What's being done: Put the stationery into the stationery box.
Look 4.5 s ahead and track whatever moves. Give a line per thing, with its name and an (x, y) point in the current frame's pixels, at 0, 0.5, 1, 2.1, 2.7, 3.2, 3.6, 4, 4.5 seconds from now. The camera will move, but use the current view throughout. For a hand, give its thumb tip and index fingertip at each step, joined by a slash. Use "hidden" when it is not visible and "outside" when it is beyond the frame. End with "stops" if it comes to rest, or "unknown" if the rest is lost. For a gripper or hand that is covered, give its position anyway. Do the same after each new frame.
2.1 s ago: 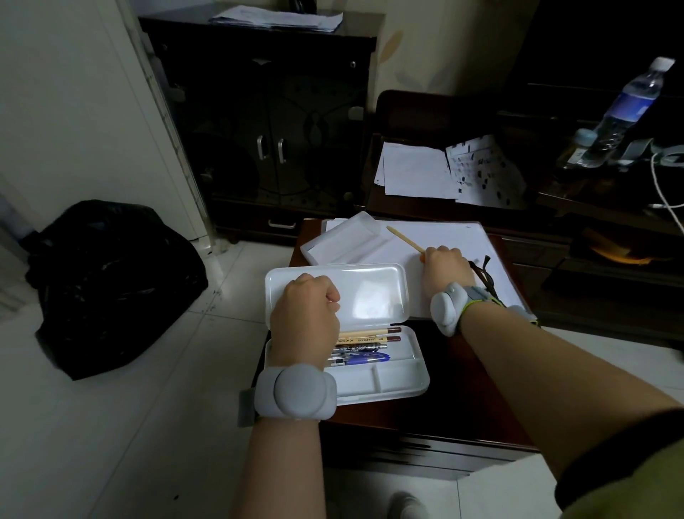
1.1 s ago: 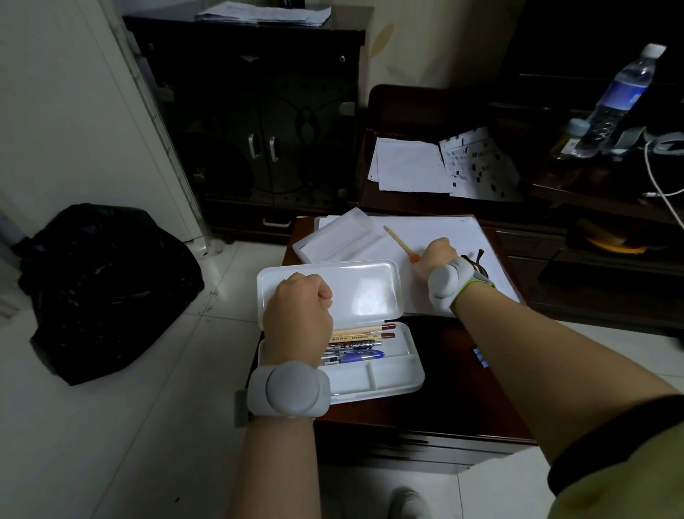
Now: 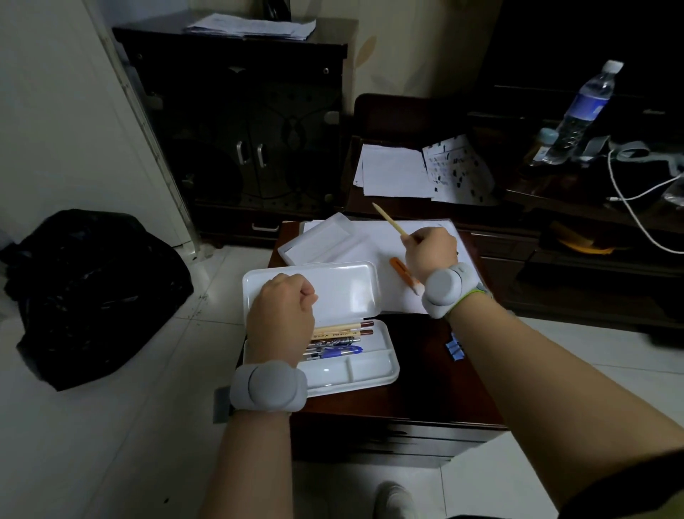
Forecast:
wooden pencil: (402, 231) (364, 273) (371, 301) (350, 330) stops
left hand: (309, 290)/(312, 292) (339, 291)/(343, 271) (360, 296)/(364, 292) (328, 325)/(330, 322) (320, 328)/(326, 327) (325, 318)/(325, 315) (313, 294)/(316, 296) (310, 290)/(312, 291) (305, 289)/(307, 291)
right hand: (407, 234)/(405, 246) (379, 276)/(385, 282) (364, 298)/(370, 302) (392, 278)/(395, 289) (391, 280)/(395, 292) (405, 286)/(403, 288) (406, 296)/(401, 263) (415, 298)/(404, 287) (414, 287)/(412, 285)

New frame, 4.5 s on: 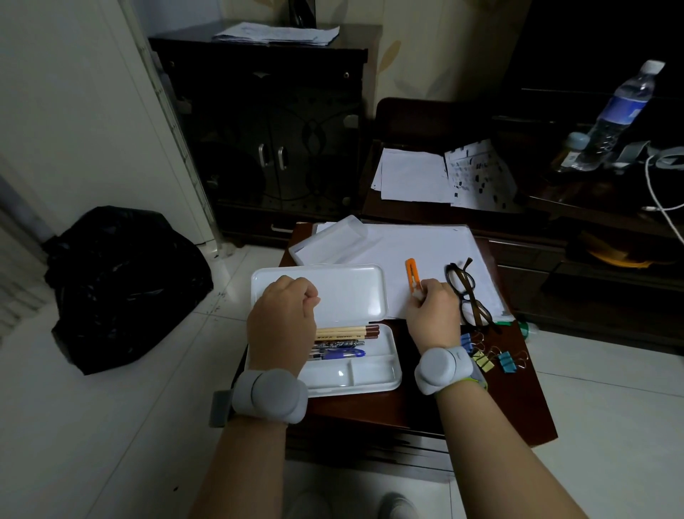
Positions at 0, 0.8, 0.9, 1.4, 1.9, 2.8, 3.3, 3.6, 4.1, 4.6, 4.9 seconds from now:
orange utility knife: (414, 277) (413, 259) (397, 262) (348, 307) (328, 327) (327, 347) (325, 345) (325, 347) (288, 358) stops
left hand: (309, 289)/(311, 291) (329, 291)/(327, 276) (343, 291)/(338, 263) (356, 305)/(358, 291) (331, 322)/(338, 317) (322, 330)/(330, 332) (317, 337)/(322, 337) (316, 331)/(324, 337) (351, 316)/(357, 319) (359, 336)/(363, 341) (359, 334)/(364, 338)
right hand: (422, 293)/(421, 291) (438, 261)/(432, 258) (424, 262)/(415, 260) (365, 298)/(357, 301) (381, 282)/(377, 293) (371, 289)/(371, 293) (366, 294)/(368, 296) (366, 295)/(367, 297) (406, 302)/(402, 303) (479, 350)/(470, 339) (477, 344)/(486, 337)

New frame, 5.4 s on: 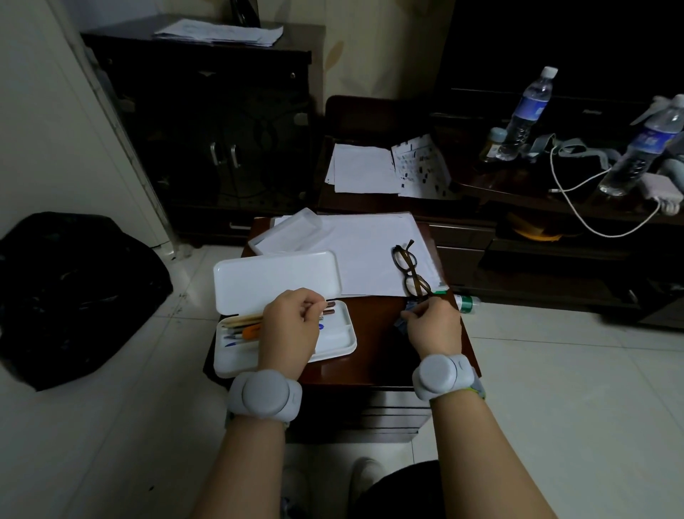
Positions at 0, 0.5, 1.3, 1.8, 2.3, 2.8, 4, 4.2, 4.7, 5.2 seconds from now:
blue binder clip: (403, 322) (354, 310) (327, 294) (335, 292) (331, 294) (336, 289) (300, 350) (301, 350) (301, 350) (307, 347)
yellow binder clip: (420, 318) (420, 318) (420, 318) (420, 318) (420, 318) (420, 318) (420, 318) (420, 318) (420, 318) (400, 318)
left hand: (317, 301)/(323, 304) (351, 302)/(356, 286) (319, 296)/(327, 288) (328, 291)/(348, 281) (322, 290)/(334, 281) (324, 285)/(329, 295) (268, 276)/(271, 284) (269, 276)/(272, 285) (271, 276)/(274, 285) (301, 291)/(299, 301)
right hand: (406, 309)/(415, 312) (356, 293)/(351, 299) (334, 281)/(336, 283) (335, 281)/(329, 286) (330, 288)/(323, 291) (330, 288)/(335, 291) (301, 339)/(301, 341) (302, 340)/(302, 341) (300, 343)/(300, 343) (376, 288)/(384, 286)

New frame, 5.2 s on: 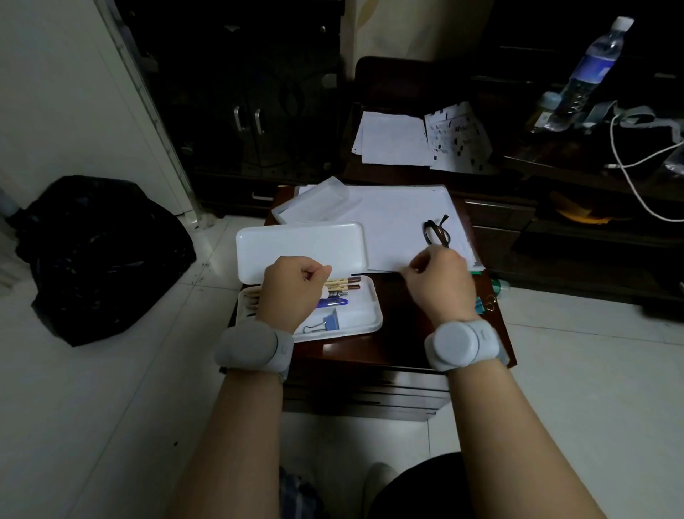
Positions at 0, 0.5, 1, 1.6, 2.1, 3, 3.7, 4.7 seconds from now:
yellow binder clip: (431, 295) (407, 293) (380, 291) (362, 292) (350, 277) (357, 271) (359, 270) (310, 323)
left hand: (325, 261)/(323, 273) (336, 263)/(334, 272) (365, 290)/(368, 274) (361, 287)/(364, 291) (350, 274)/(355, 279) (352, 279)/(352, 278) (338, 281)/(347, 285) (295, 259)/(297, 267)
right hand: (406, 262)/(414, 262) (459, 282)/(477, 271) (384, 283)/(388, 276) (364, 277)/(366, 274) (359, 275)/(360, 273) (356, 266)/(354, 275) (354, 271)/(353, 269) (304, 313)/(309, 312)

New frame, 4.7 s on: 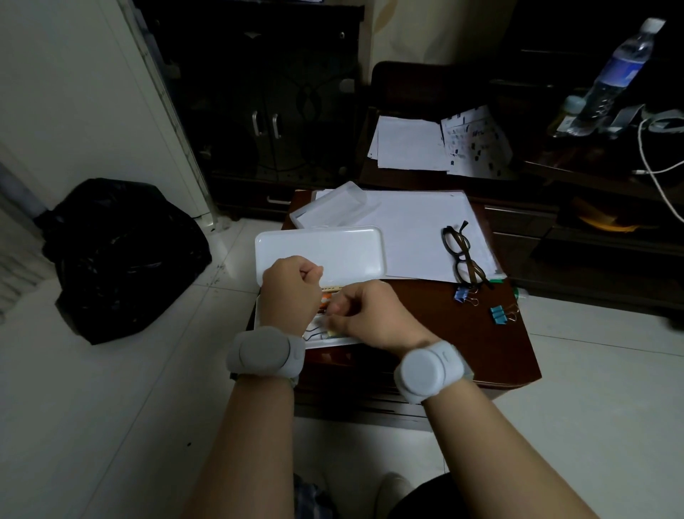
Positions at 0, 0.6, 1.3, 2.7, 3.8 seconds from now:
blue binder clip: (462, 294) (462, 294) hidden (381, 280) (376, 272)
left hand: (315, 265)/(317, 273) (327, 270)/(324, 275) (334, 271)/(330, 274) (378, 273)/(394, 264) (368, 276)/(381, 272)
right hand: (323, 320)/(329, 319) (330, 318)/(332, 324) (443, 274)/(453, 271) (385, 272)/(385, 282) (394, 245)/(384, 260)

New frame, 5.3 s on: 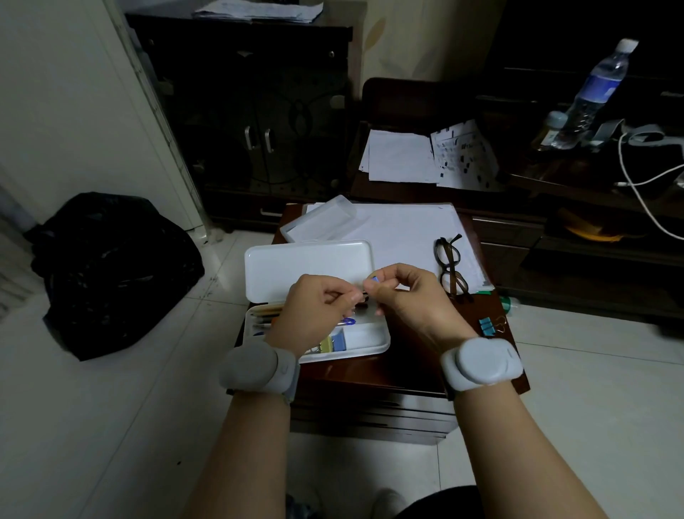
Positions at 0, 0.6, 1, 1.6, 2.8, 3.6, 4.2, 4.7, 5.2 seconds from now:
blue binder clip: (373, 282) (351, 293) (346, 309) hidden (308, 346) (308, 346) (308, 346) hidden hidden
teal binder clip: (487, 326) (487, 326) (487, 326) (487, 326) (487, 326) hidden hidden (369, 301) (370, 304)
left hand: (354, 291)/(361, 294) (337, 288)/(338, 297) (326, 276)/(328, 289) (285, 257)/(285, 268) (312, 257)/(311, 276) (325, 256)/(323, 282) (330, 263)/(334, 280) (357, 291)/(368, 286) (359, 292)/(366, 295)
right hand: (364, 283)/(368, 284) (339, 295)/(343, 295) (340, 294)/(341, 298) (294, 335)/(301, 337) (326, 309)/(338, 314) (484, 313)/(505, 302) (457, 298)/(461, 296) (373, 283)/(373, 284) (368, 285)/(372, 288)

